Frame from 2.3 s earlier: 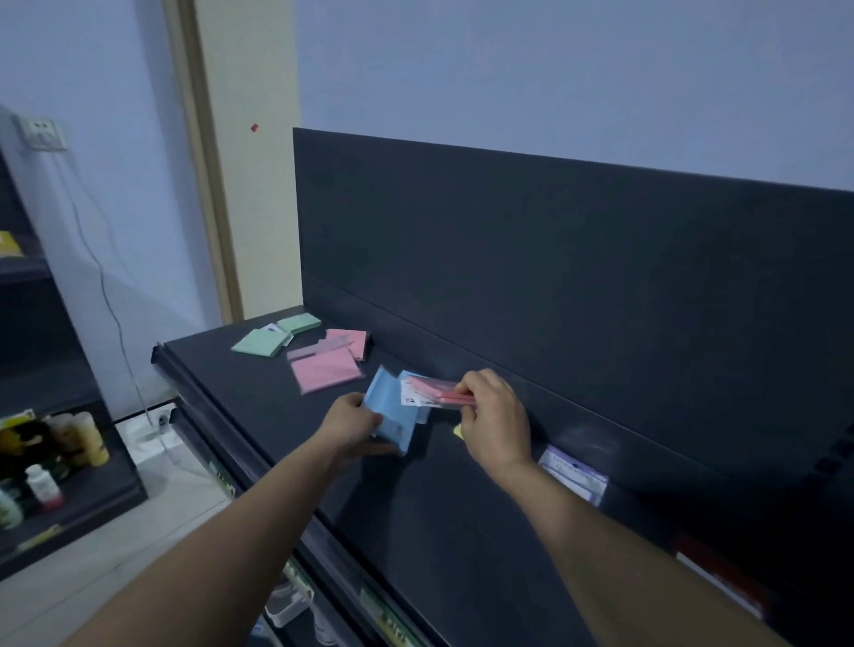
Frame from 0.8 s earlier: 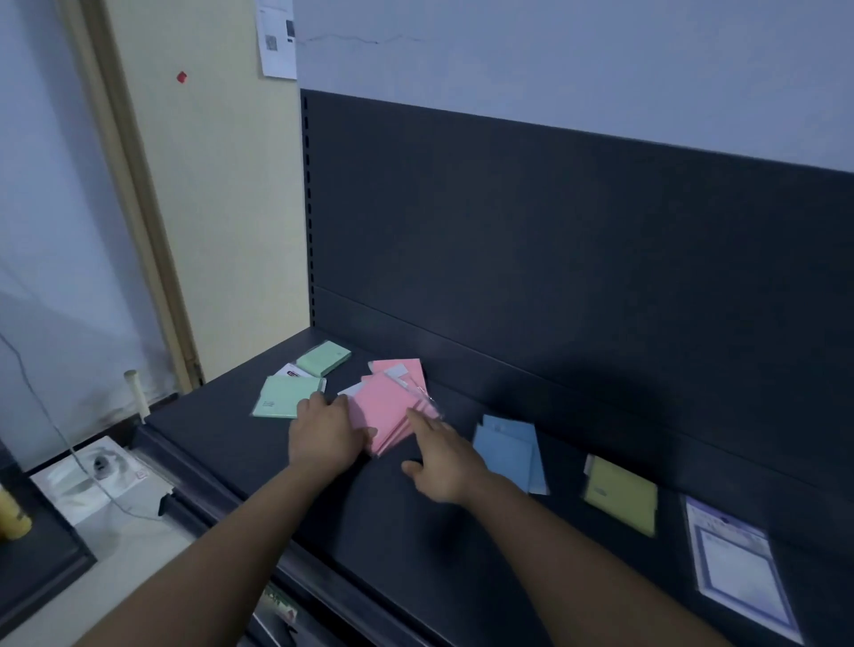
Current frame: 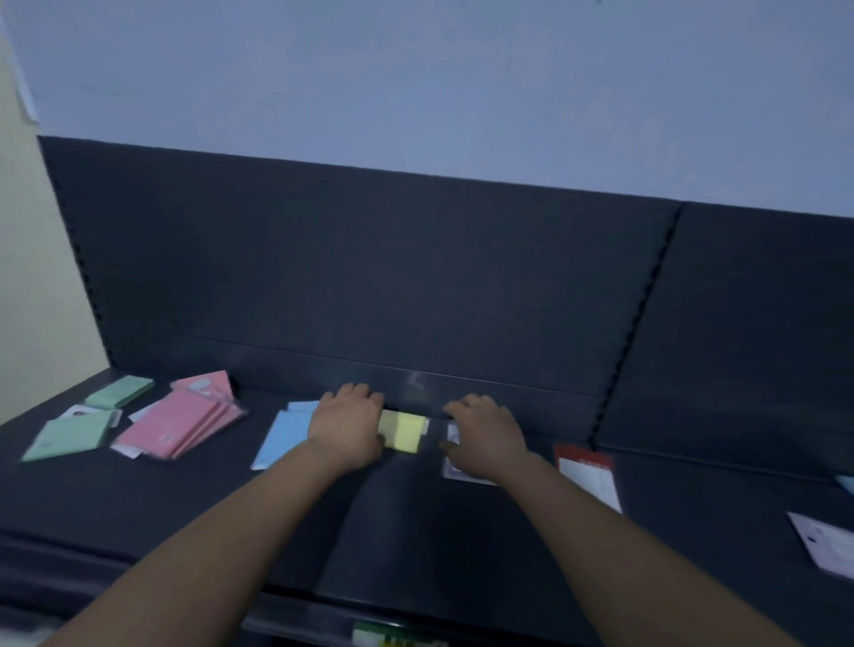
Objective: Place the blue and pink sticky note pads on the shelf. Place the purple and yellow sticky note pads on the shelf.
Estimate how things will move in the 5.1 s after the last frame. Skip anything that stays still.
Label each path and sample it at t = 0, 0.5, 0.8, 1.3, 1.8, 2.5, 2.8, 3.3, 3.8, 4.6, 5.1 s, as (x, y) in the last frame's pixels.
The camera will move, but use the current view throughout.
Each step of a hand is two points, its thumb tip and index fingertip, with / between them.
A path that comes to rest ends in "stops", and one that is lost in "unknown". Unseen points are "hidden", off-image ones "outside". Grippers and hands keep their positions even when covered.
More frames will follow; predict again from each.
purple sticky note pad: (827, 544) (827, 544) (827, 544) (851, 577) outside outside (844, 546) (759, 515) (635, 465) (478, 448) hidden
long yellow sticky note pads: hidden outside outside outside outside outside outside outside (802, 484) (595, 434) (499, 438)
left hand: (385, 429)/(378, 401) (614, 494)/(603, 460) (760, 540)/(738, 503) outside outside outside outside (841, 526)/(814, 507) (671, 483)/(671, 460) (455, 466)/(482, 446) (468, 440)/(456, 445)
right hand: (439, 438)/(445, 409) (702, 534)/(702, 493) outside outside outside outside outside outside (753, 458)/(748, 464) (581, 421)/(580, 425) (491, 426)/(490, 418)

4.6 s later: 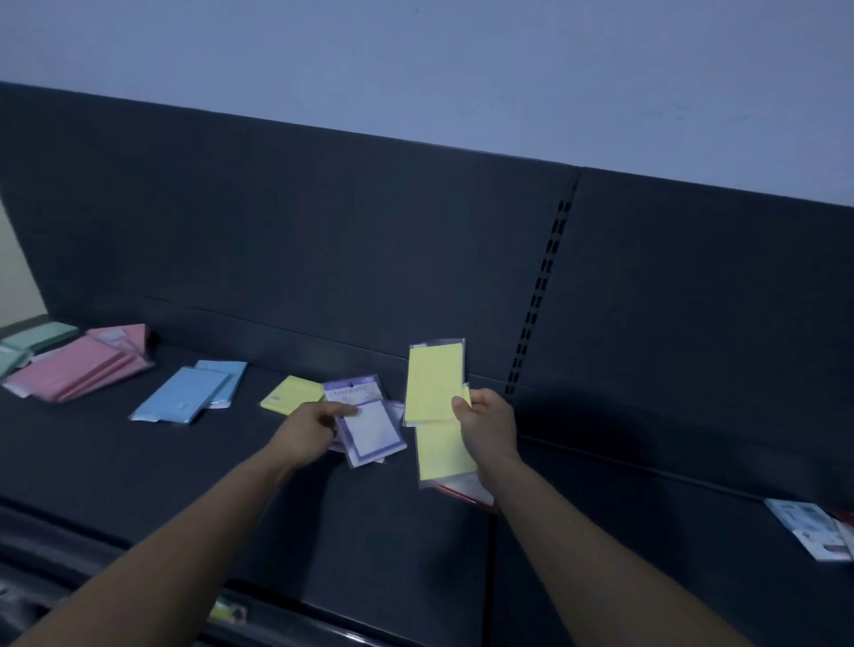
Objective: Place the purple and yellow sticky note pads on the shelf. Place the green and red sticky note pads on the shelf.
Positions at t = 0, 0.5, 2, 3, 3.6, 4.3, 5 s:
long yellow sticky note pads: (440, 411) (336, 406) (263, 419) stops
left hand: (319, 434)/(356, 417) (327, 407)/(319, 412) (236, 424)/(234, 413) (483, 467)/(487, 446) (699, 526)/(688, 507) outside outside
right hand: (456, 399)/(454, 403) (354, 395)/(354, 388) (319, 402)/(318, 386) (577, 511)/(584, 483) (821, 614)/(836, 591) outside outside

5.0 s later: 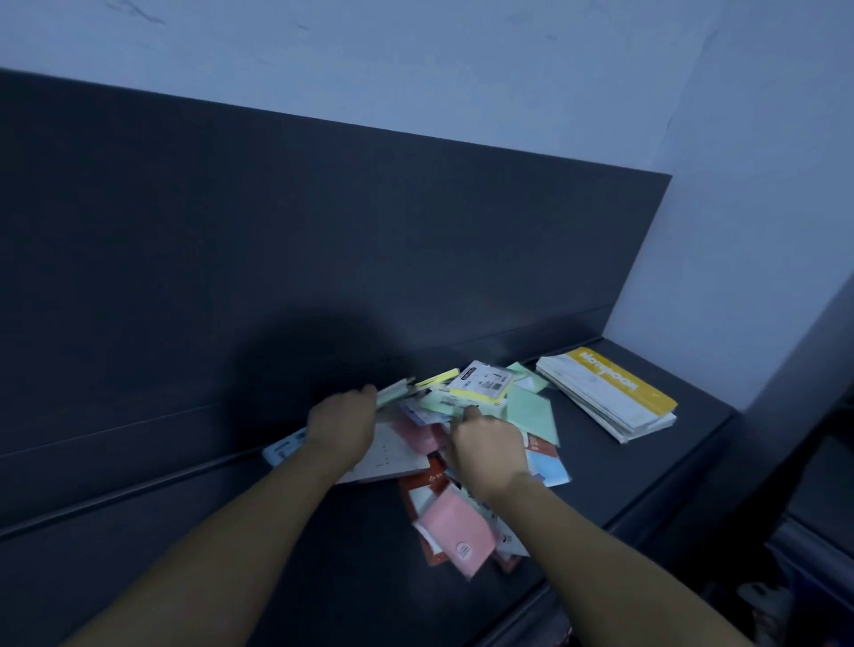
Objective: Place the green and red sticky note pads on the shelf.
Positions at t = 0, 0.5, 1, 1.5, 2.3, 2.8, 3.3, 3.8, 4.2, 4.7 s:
red sticky note pad with white back: (390, 394) (298, 414) (55, 592) hidden hidden hidden outside outside outside outside
small green sticky note pads: (451, 430) (352, 424) (108, 570) hidden hidden hidden hidden outside outside hidden
left hand: (361, 408)/(365, 399) (296, 413)/(288, 415) (66, 574)/(67, 572) outside unknown
right hand: (451, 430)/(457, 433) (378, 389)/(375, 402) (146, 489)/(165, 510) outside unknown

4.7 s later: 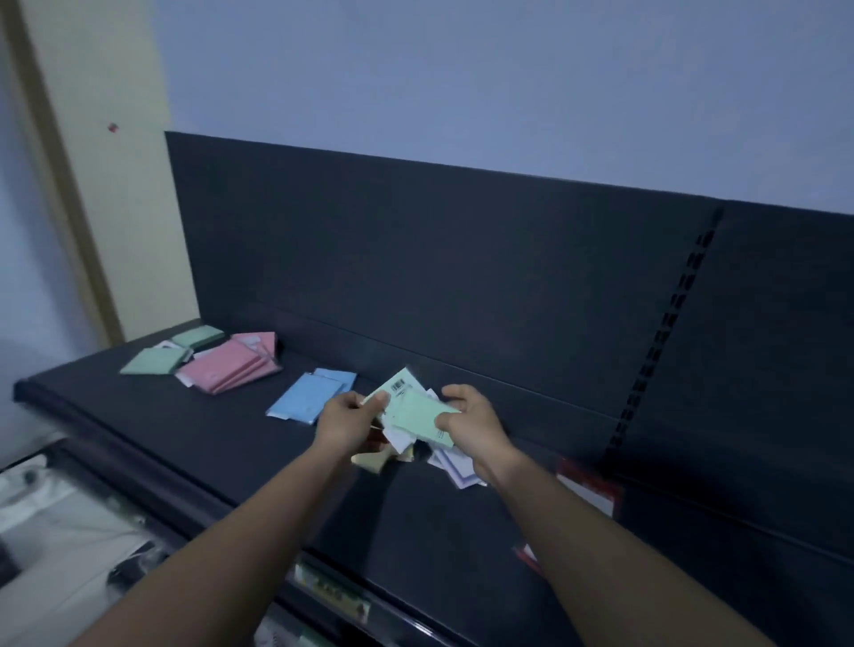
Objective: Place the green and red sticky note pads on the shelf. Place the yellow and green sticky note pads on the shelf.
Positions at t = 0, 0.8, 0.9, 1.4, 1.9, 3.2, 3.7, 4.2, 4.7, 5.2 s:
small green sticky note pads: (415, 411) (155, 349) (147, 347) (132, 354) (140, 358) stops
left hand: (385, 396)/(370, 412) (126, 346)/(120, 349) (111, 349)/(107, 348) (115, 373)/(115, 364) (144, 342)/(147, 328) (589, 494)/(589, 472) outside outside outside outside
right hand: (442, 422)/(439, 392) (196, 352)/(193, 341) (183, 353)/(182, 337) (151, 359)/(162, 349) (181, 346)/(193, 331) (666, 554)/(687, 521) outside outside outside outside

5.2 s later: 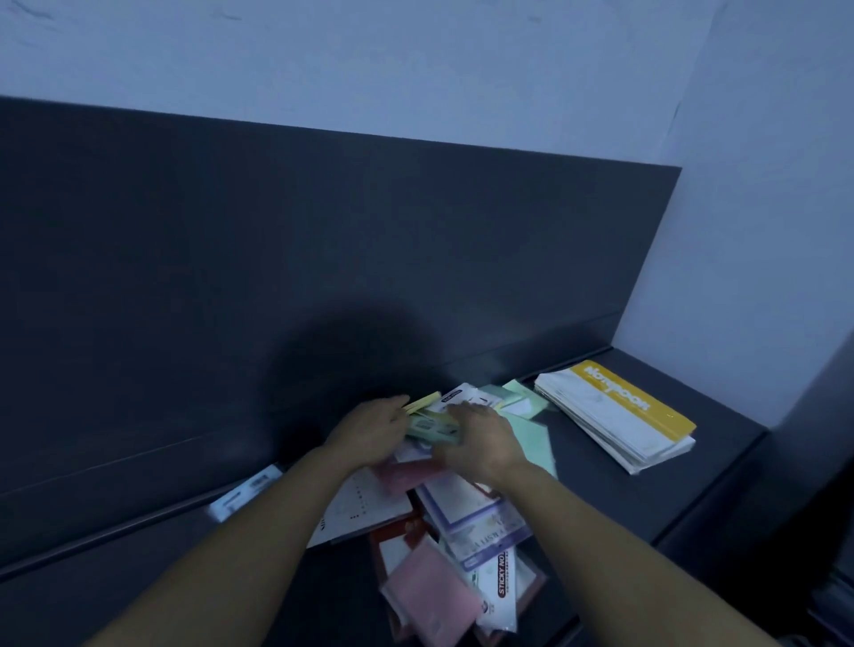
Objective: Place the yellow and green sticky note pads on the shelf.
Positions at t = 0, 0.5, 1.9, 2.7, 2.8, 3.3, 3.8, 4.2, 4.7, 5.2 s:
yellow sticky note pad with white label: (420, 403) (399, 392) outside hidden hidden hidden hidden hidden hidden hidden
large green sticky note pad: (435, 427) (423, 412) outside hidden hidden hidden hidden hidden hidden hidden
left hand: (405, 415)/(409, 399) (376, 402)/(379, 405) outside unknown
right hand: (433, 443)/(448, 425) (471, 424)/(445, 403) outside unknown

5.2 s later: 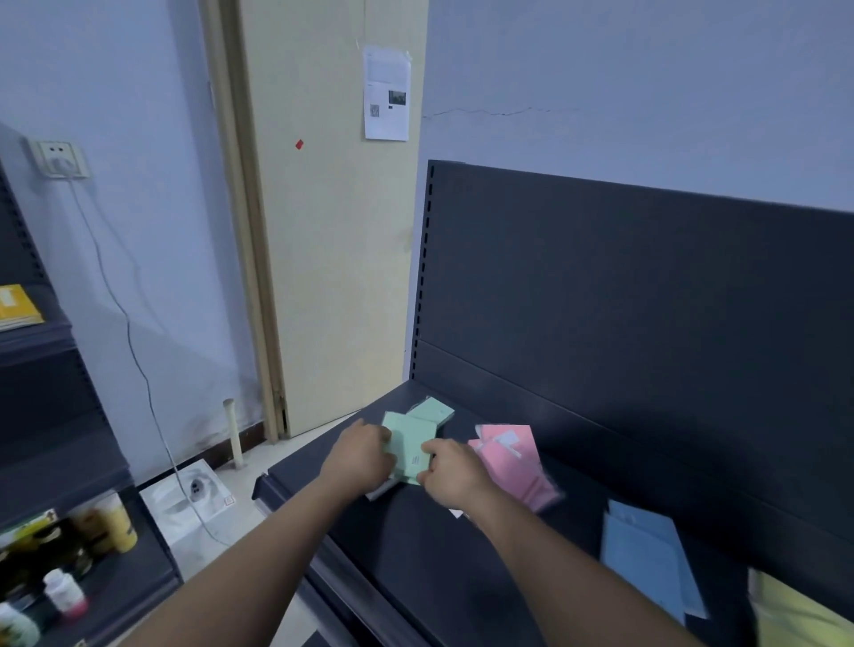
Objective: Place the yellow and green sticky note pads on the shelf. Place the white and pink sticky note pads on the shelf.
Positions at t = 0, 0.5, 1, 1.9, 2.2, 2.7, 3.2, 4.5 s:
left hand: (385, 452)/(383, 442) (451, 433)/(442, 425) (605, 516)/(603, 493) outside unknown
right hand: (425, 472)/(423, 470) (514, 457)/(511, 436) (726, 584)/(728, 547) unknown

